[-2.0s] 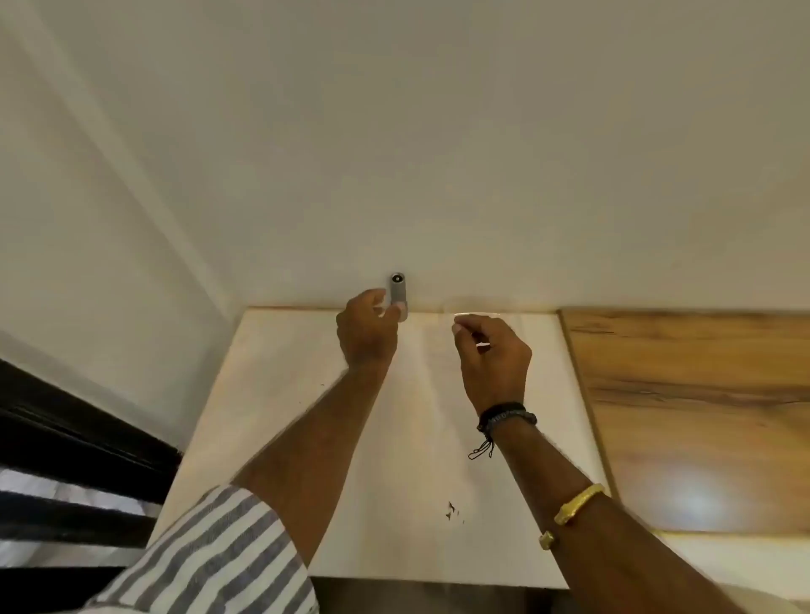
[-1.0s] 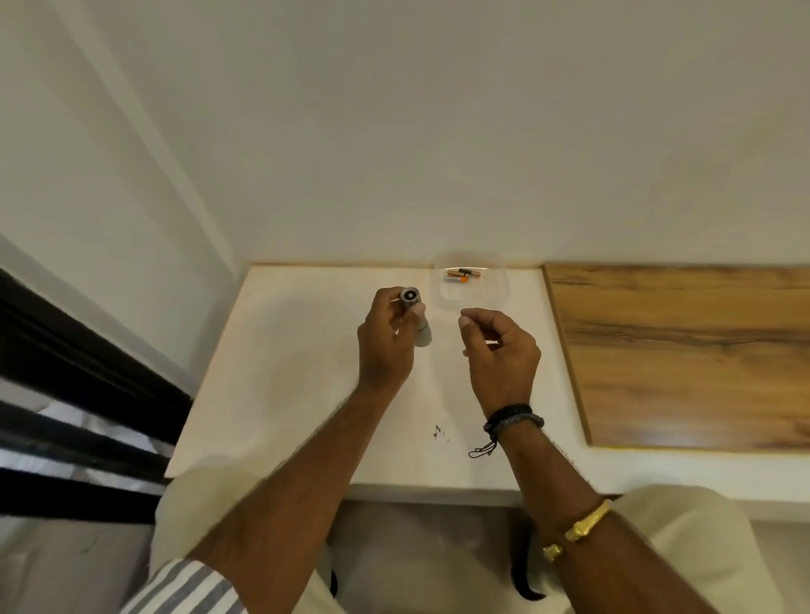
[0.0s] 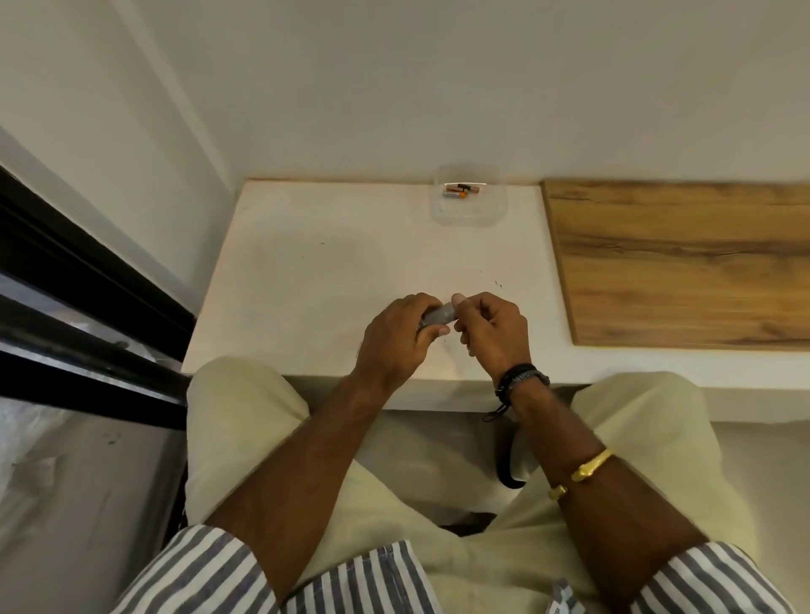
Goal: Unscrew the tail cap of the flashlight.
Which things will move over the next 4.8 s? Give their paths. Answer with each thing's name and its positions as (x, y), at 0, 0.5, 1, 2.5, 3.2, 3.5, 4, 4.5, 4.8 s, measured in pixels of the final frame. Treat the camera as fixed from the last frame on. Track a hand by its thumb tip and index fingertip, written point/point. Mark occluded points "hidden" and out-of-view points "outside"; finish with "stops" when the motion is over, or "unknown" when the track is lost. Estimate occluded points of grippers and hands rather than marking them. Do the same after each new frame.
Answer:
gray flashlight tail cap: (453, 309) (454, 312) (452, 315) (453, 317) (455, 315) (454, 318) (454, 318) (489, 304) (492, 310)
left hand: (446, 323)/(438, 308) (435, 321)/(437, 313) (432, 318)/(435, 316) (431, 320)/(433, 316) (431, 322)/(435, 310) (434, 323)/(437, 322) (433, 326)/(435, 322) (429, 317)/(429, 302) (430, 319)/(431, 305)
right hand: (460, 294)/(456, 315) (459, 296)/(458, 312) (454, 315)/(452, 310) (455, 324)/(452, 308) (445, 319)/(450, 289) (455, 316)/(453, 308) (457, 307)/(453, 312) (486, 304)/(489, 295) (489, 307)/(497, 307)

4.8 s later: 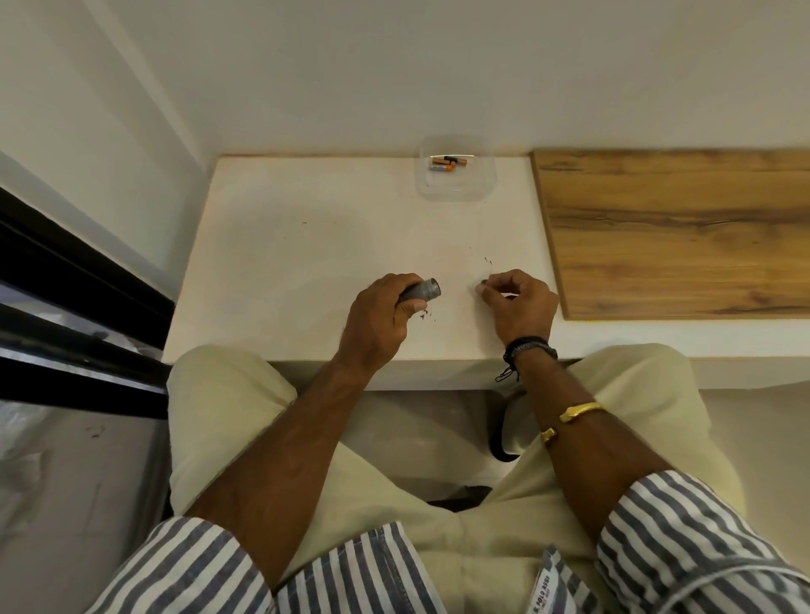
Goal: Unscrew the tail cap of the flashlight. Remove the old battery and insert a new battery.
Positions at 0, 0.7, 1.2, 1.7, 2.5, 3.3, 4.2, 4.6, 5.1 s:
gray metal flashlight body: (421, 291) (434, 299) (414, 277) (386, 272) stops
black cylindrical battery holder: hidden hidden (451, 285) (456, 278) (450, 275) (440, 301) (436, 294) (435, 298) (437, 303)
copper-colored AAA battery: hidden hidden (449, 285) (457, 276) (451, 272) hidden hidden (483, 277) (492, 287)
left hand: (419, 298)/(419, 284) (410, 292)/(432, 282) (404, 286)/(412, 265) (384, 272)/(382, 253) (429, 280)/(426, 265) (432, 299)/(434, 279) (434, 295)/(428, 276) (421, 298)/(428, 285) (431, 300)/(438, 285)
right hand: (479, 284)/(487, 284) (452, 290)/(435, 290) (462, 288)/(455, 280) (470, 285)/(461, 276) (464, 281)/(453, 273) (448, 301)/(439, 298) (443, 289)/(438, 289) (491, 280)/(492, 275) (498, 291)/(499, 287)

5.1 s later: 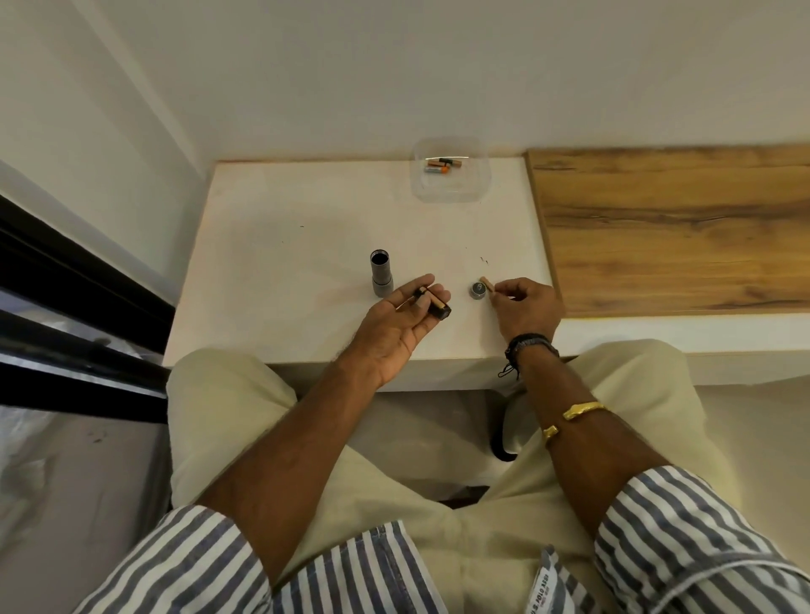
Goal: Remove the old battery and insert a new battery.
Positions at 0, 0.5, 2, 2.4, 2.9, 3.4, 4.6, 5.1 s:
black cylindrical battery holder: (433, 303) (433, 306) (430, 306) (424, 305) (426, 310) (425, 314) (421, 324) (416, 308)
copper-colored AAA battery: hidden hidden hidden (467, 283) (499, 284) stops
left hand: (427, 300)/(434, 285) (426, 298)/(438, 280) (426, 299)/(426, 284) (414, 297)/(419, 289) (418, 302)/(423, 289) (419, 306)/(431, 294) (420, 309)/(428, 307) (413, 300)/(419, 295)
right hand: (495, 291)/(495, 286) (494, 285)/(499, 279) (440, 294)/(438, 288) (475, 282)/(478, 272) (506, 288)/(507, 283) (504, 284)/(509, 279) (426, 328)/(422, 310) (419, 318)/(421, 310)

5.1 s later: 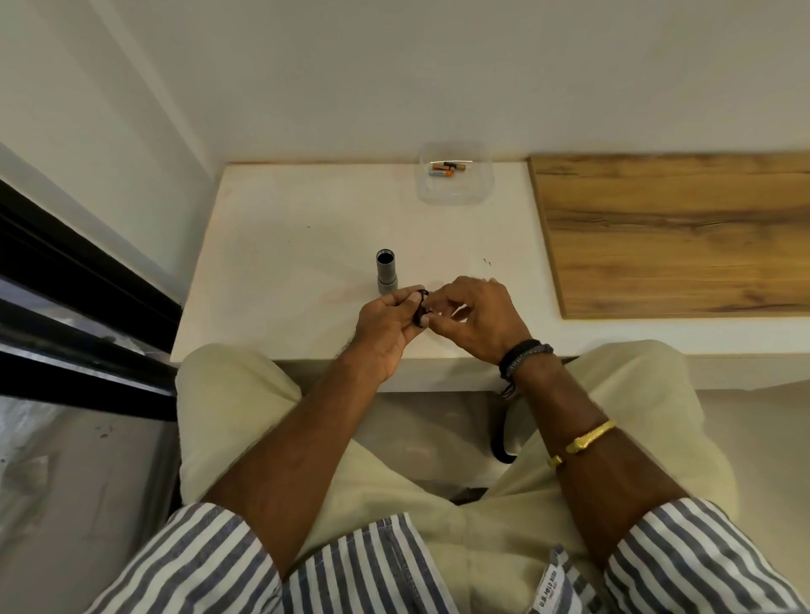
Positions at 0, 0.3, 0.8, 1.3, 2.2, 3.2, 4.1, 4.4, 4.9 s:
black cylindrical battery holder: (420, 308) (419, 307) (430, 311) (435, 301) (389, 201) (383, 230) (417, 275) (425, 281) (419, 260)
copper-colored AAA battery: (434, 303) (434, 296) (506, 287) stops
silver and orange AAA battery: (440, 173) (440, 173) (440, 173) (440, 173) (440, 173) (434, 196) (426, 271) (433, 275) (421, 258)
left hand: (417, 299)/(423, 294) (415, 298)/(422, 291) (424, 307)/(429, 295) (426, 297)/(435, 286) (376, 193)/(385, 192) (370, 220)/(381, 212) (405, 269)/(408, 255) (415, 275)/(420, 261) (414, 254)/(420, 241)
right hand: (424, 316)/(425, 309) (446, 303)/(442, 294) (510, 292)/(511, 287) (510, 290)/(512, 285) (453, 166)/(445, 163) (443, 205)/(439, 200) (440, 277)/(427, 264) (438, 287)/(432, 272) (429, 270)/(431, 257)

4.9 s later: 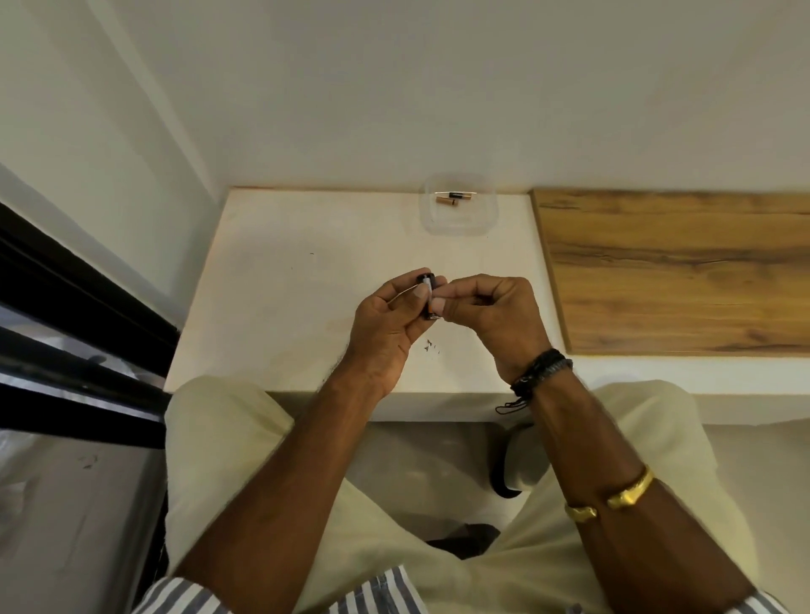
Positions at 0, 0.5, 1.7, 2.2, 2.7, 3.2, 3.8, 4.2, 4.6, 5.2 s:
black cylindrical battery holder: (427, 295) (370, 250) (368, 262) (403, 297) (407, 303) (401, 281) (365, 251) (362, 252) (364, 250) (403, 300)
silver and orange AAA battery: (429, 294) (367, 251) hidden hidden hidden hidden hidden hidden hidden hidden
copper-colored AAA battery: (447, 201) (447, 201) (439, 213) (422, 289) (415, 301) (406, 284) hidden hidden hidden hidden
black and copper AAA battery: (459, 196) (459, 196) (459, 196) (459, 196) (459, 196) (459, 196) (459, 196) (455, 195) (454, 191) (439, 290)
left hand: (422, 290)/(427, 276) (359, 244)/(368, 239) (355, 260)/(367, 243) (396, 293)/(402, 274) (399, 299)/(402, 278) (396, 271)/(398, 260) (355, 242)/(364, 236) (355, 246)/(368, 237) (353, 247)/(367, 233) (394, 297)/(405, 281)
right hand: (437, 307)/(439, 294) (462, 215)/(462, 207) (452, 220)/(446, 210) (433, 283)/(434, 270) (421, 293)/(418, 279) (435, 272)/(434, 258) (466, 195)/(462, 192) (469, 197)/(463, 193) (462, 197)/(456, 190) (453, 298)/(449, 283)

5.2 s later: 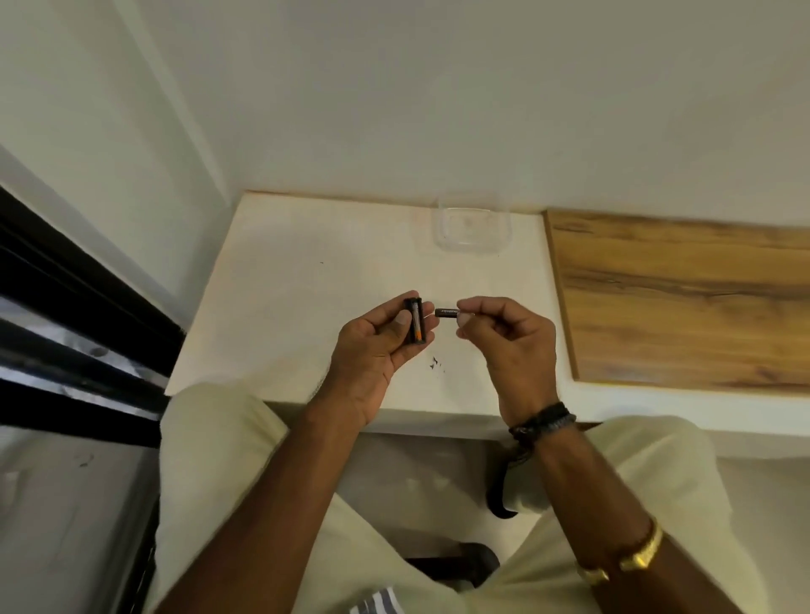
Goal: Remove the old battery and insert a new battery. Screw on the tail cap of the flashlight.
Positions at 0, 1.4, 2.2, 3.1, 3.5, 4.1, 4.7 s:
gray metal flashlight body: (399, 317) (399, 317) (399, 317) (417, 326) (431, 342) (434, 347) (439, 344)
black cylindrical battery holder: (414, 320) (430, 347) (447, 353) (463, 338) (469, 337) (465, 335) (450, 339)
left hand: (405, 316)/(416, 301) (428, 345)/(435, 325) (386, 320)/(379, 312) (422, 333)/(418, 313) (432, 354)/(429, 333) stops
right hand: (464, 321)/(462, 306) (442, 352)/(439, 328) (453, 352)/(456, 336) (461, 344)/(462, 333) (470, 346)/(468, 327) (466, 344)/(487, 325) (513, 339)/(510, 334)

